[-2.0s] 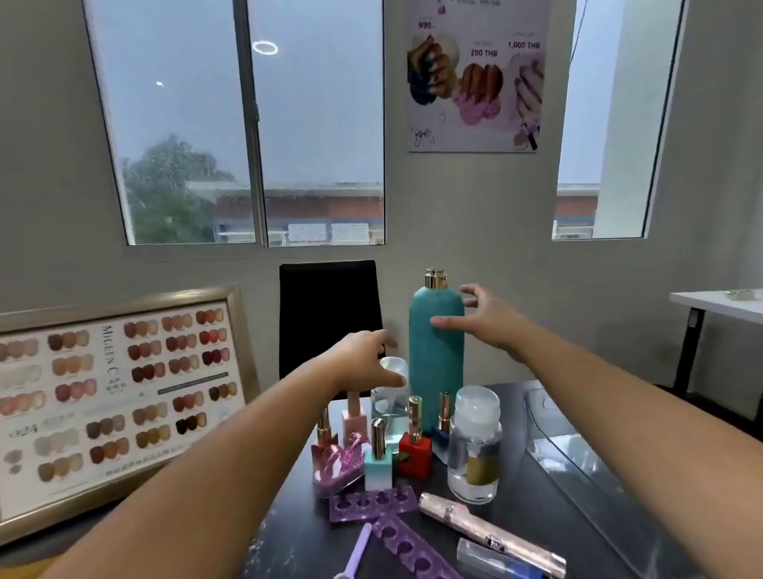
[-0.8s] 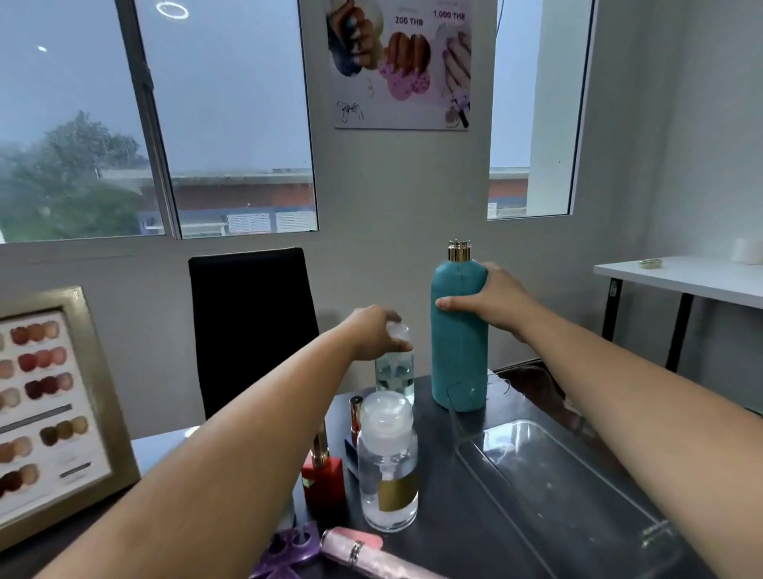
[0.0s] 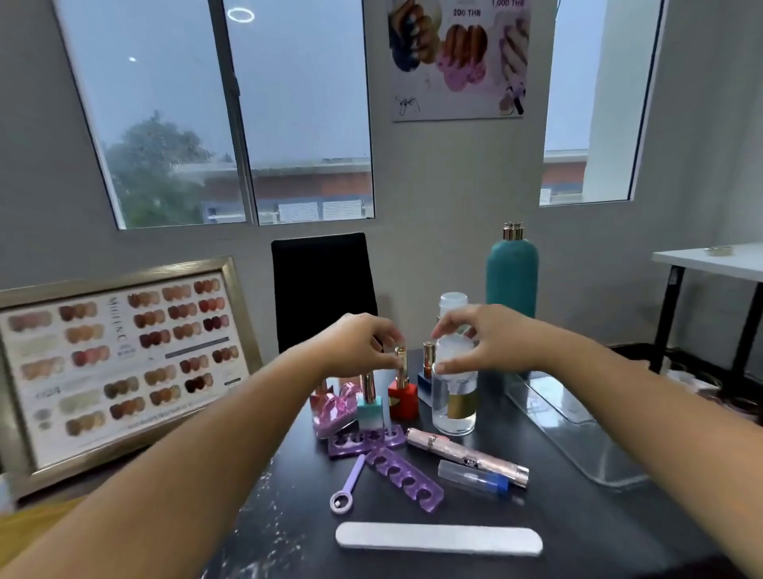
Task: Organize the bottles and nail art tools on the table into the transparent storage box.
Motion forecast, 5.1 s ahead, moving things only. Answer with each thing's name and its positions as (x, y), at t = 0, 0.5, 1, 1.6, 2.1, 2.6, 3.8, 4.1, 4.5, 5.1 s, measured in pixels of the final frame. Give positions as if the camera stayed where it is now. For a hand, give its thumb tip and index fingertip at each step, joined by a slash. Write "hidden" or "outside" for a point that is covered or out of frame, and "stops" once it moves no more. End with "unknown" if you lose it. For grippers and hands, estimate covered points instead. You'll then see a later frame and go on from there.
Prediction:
clear pump bottle with gold label: (454, 388) (468, 359) (479, 340) stops
red nail polish bottle: (403, 395) (402, 366) (430, 341) (419, 340) stops
dark blue nail polish bottle: (427, 380) (427, 380) (427, 380) (427, 380) (430, 387) (442, 358) (449, 364) stops
pale pink nail polish bottle: (349, 382) (349, 382) (349, 382) (349, 382) (349, 376) (391, 357) hidden hidden (404, 355) (404, 355)
mint nail polish bottle: (370, 409) (370, 409) (370, 409) (370, 409) (370, 409) (370, 409) (371, 410) (377, 405) (423, 358) (425, 366)
maroon nail polish bottle: (320, 398) (320, 398) (320, 398) (320, 398) (320, 398) hidden (321, 395) (323, 390) (373, 355) (388, 353)
left hand: (405, 363)/(404, 341) (407, 327)/(407, 320) (430, 316)/(429, 312) (409, 306)/(404, 290) (351, 348)/(353, 338) (391, 322)/(393, 318) (331, 369)/(328, 352) (327, 364)/(325, 358) (373, 329)/(371, 323) (389, 329)/(387, 325)
right hand: (431, 368)/(428, 337) (465, 337)/(449, 309) (472, 328)/(461, 300) (453, 310)/(450, 284) (424, 357)/(418, 351) (441, 330)/(434, 332) (355, 376)/(355, 365) (369, 371)/(366, 369) (414, 331)/(411, 330) (417, 333)/(415, 331)

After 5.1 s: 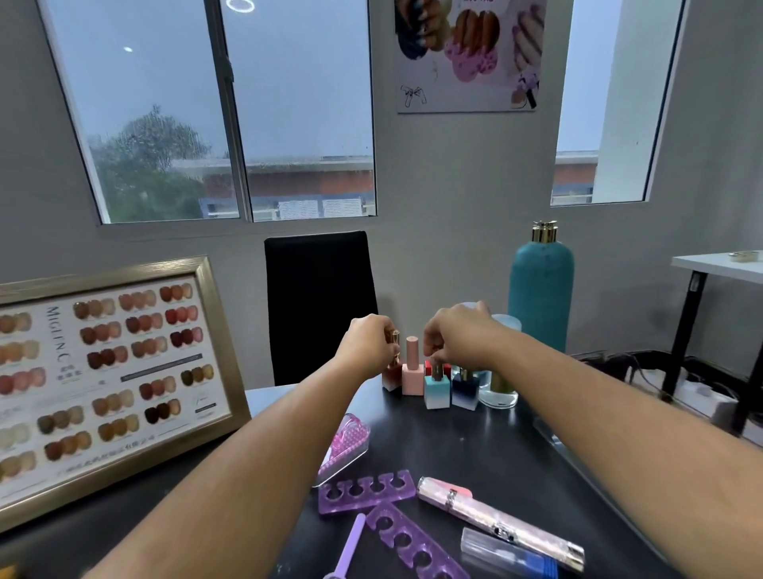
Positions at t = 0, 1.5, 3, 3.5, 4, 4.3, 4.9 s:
pink nail brush: (343, 449) (344, 442) (582, 425) stops
pink nail drill pen: (501, 523) (491, 510) (693, 471) stops
purple toe separator: (366, 491) (366, 491) (366, 491) (373, 490) (421, 411) (639, 409) (640, 501)
clear tube with blue cap: (509, 556) (509, 556) (509, 556) (510, 550) (612, 383) (690, 424) (674, 492)
left hand: (394, 345)/(392, 339) (330, 448)/(320, 433) (496, 389)/(487, 379) (375, 499)/(363, 475) (420, 422)/(408, 413) (600, 412)/(608, 401) (579, 419)/(586, 405)
right hand: (427, 351)/(425, 348) (450, 501)/(463, 496) (564, 394)/(569, 392) outside/(505, 547) (585, 385)/(602, 381) (660, 424)/(682, 420) (657, 430)/(667, 425)

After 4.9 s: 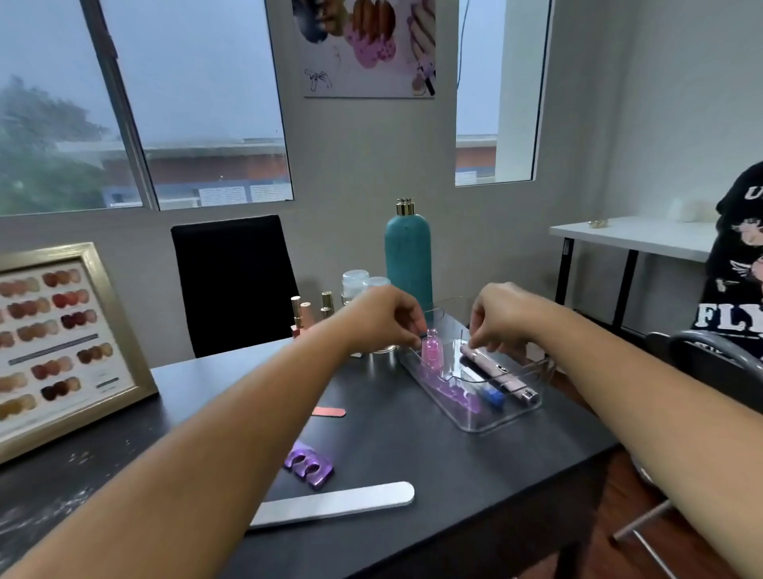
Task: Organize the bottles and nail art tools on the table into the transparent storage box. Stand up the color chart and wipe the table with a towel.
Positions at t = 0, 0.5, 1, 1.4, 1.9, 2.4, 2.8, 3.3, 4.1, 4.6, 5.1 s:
purple toe separator: (309, 464) (309, 464) (305, 451) (334, 332) (435, 338) (456, 371) stops
small coral nail file: (329, 412) (329, 412) (325, 413) (404, 304) (462, 337) hidden hidden hidden hidden hidden hidden
purple magnet wand: (237, 471) (237, 471) (237, 471) (237, 471) (237, 471) (237, 471) (237, 471) (246, 468) (389, 329) (453, 346) hidden
long white nail file: (331, 504) (331, 504) (331, 504) (331, 504) (331, 504) (331, 504) (331, 504) (327, 497) (466, 307) (489, 353) (497, 371)
left hand: (415, 344)/(420, 333) (272, 424)/(276, 405) (274, 459)/(272, 434) (304, 341)/(299, 327) (413, 333)/(410, 320) (413, 333)/(413, 312) (278, 389)/(277, 375) (242, 483)/(226, 475) (383, 341)/(376, 345) (443, 333)/(450, 334) (392, 334)/(399, 325)
right hand: (470, 346)/(478, 342) (327, 399)/(328, 394) (324, 416)/(338, 408) (403, 311)/(413, 312) (470, 339)/(472, 338) (465, 324)/(461, 326) (354, 387)/(358, 386) (323, 519)/(333, 492) (454, 306)/(455, 307) (475, 352)/(485, 343) (451, 324)/(448, 326)

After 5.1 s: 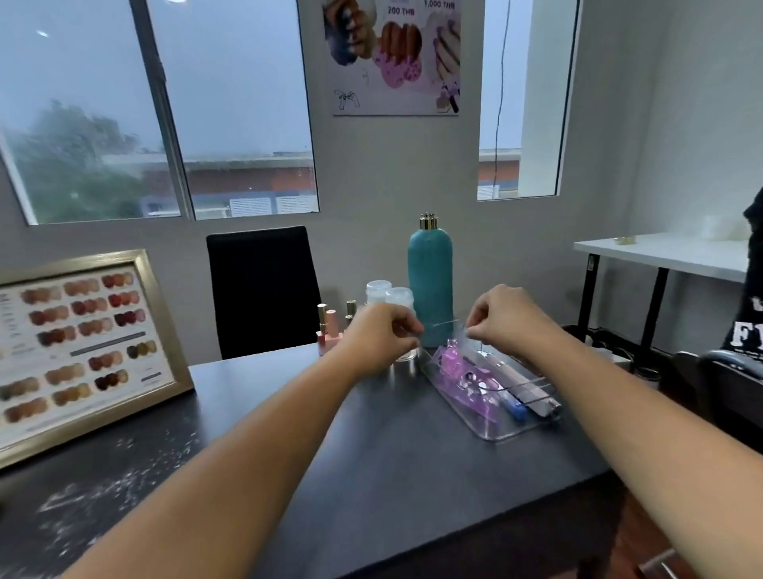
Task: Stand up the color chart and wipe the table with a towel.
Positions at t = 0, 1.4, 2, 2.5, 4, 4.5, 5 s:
framed nail color chart: (72, 349) outside (25, 346) (26, 352) (22, 357) stops
yellow towel: outside outside outside outside outside outside (56, 518)
left hand: (413, 341)/(420, 333) outside outside outside outside outside (10, 482)/outside
right hand: (470, 334)/(468, 336) (166, 368)/(173, 348) (158, 371)/(169, 353) (157, 382)/(149, 371) (153, 343)/(170, 326) outside (100, 414)/(110, 412)

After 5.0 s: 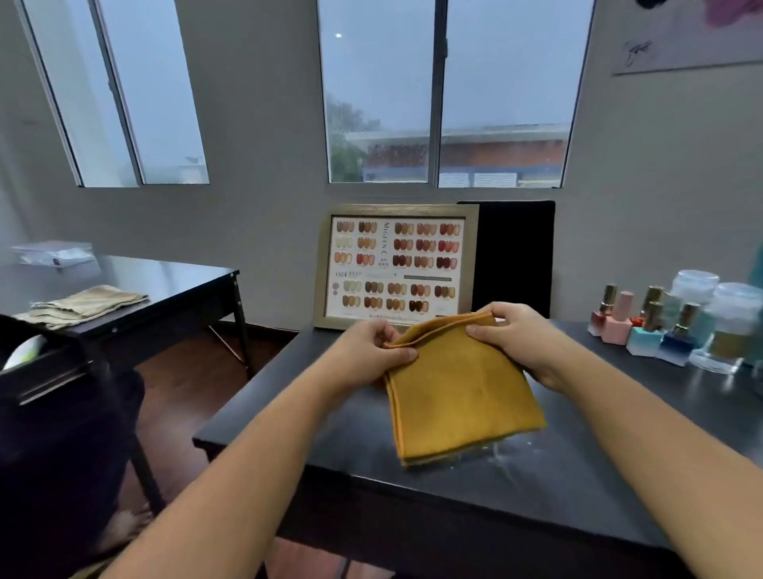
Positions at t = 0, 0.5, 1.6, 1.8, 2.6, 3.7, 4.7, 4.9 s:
yellow towel: (459, 388) (473, 418) (539, 406) (446, 417) (511, 472) (423, 391) (455, 378) (381, 390)
left hand: (418, 352)/(403, 348) (373, 391)/(359, 368) (354, 387)/(356, 369) (352, 388)/(355, 370) (353, 387)/(356, 370) (327, 380)/(343, 371) (311, 378)/(328, 370) (306, 375)/(327, 371)
right hand: (463, 326)/(463, 327) (435, 410)/(450, 373) (527, 397)/(531, 367) (409, 413)/(412, 377) (501, 482)/(458, 443) (406, 390)/(398, 355) (461, 378)/(444, 367) (369, 391)/(347, 371)

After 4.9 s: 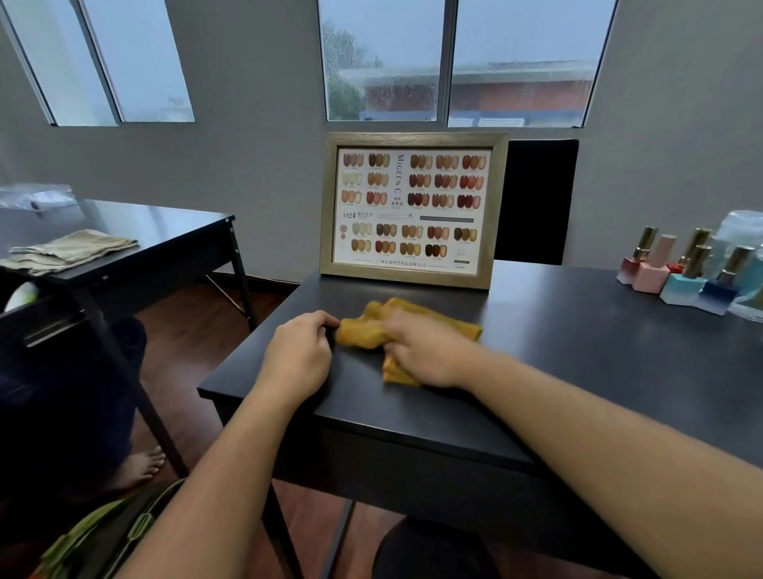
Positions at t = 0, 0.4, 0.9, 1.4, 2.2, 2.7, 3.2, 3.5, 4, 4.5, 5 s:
yellow towel: (399, 339) (561, 331) (526, 380) (479, 372) (752, 369) (628, 424) (431, 367) (428, 338) (399, 361) (262, 357) (365, 372)
left hand: (316, 323)/(337, 320) (316, 323)/(342, 323) (351, 329)/(365, 325) (394, 340)/(398, 322) (502, 349)/(494, 324) (494, 358)/(496, 333) (294, 341)/(307, 324) (282, 339)/(294, 323) (390, 317)/(372, 292) (320, 353)/(290, 328) (424, 402)/(411, 351)
right hand: (385, 340)/(359, 319) (566, 335)/(529, 317) (539, 385)/(494, 362) (484, 375)/(442, 355) (722, 382)/(693, 330) (641, 434)/(572, 386) (430, 375)/(385, 344) (445, 341)/(405, 318) (452, 349)/(443, 313) (465, 364)/(459, 325) (494, 361)/(488, 329)

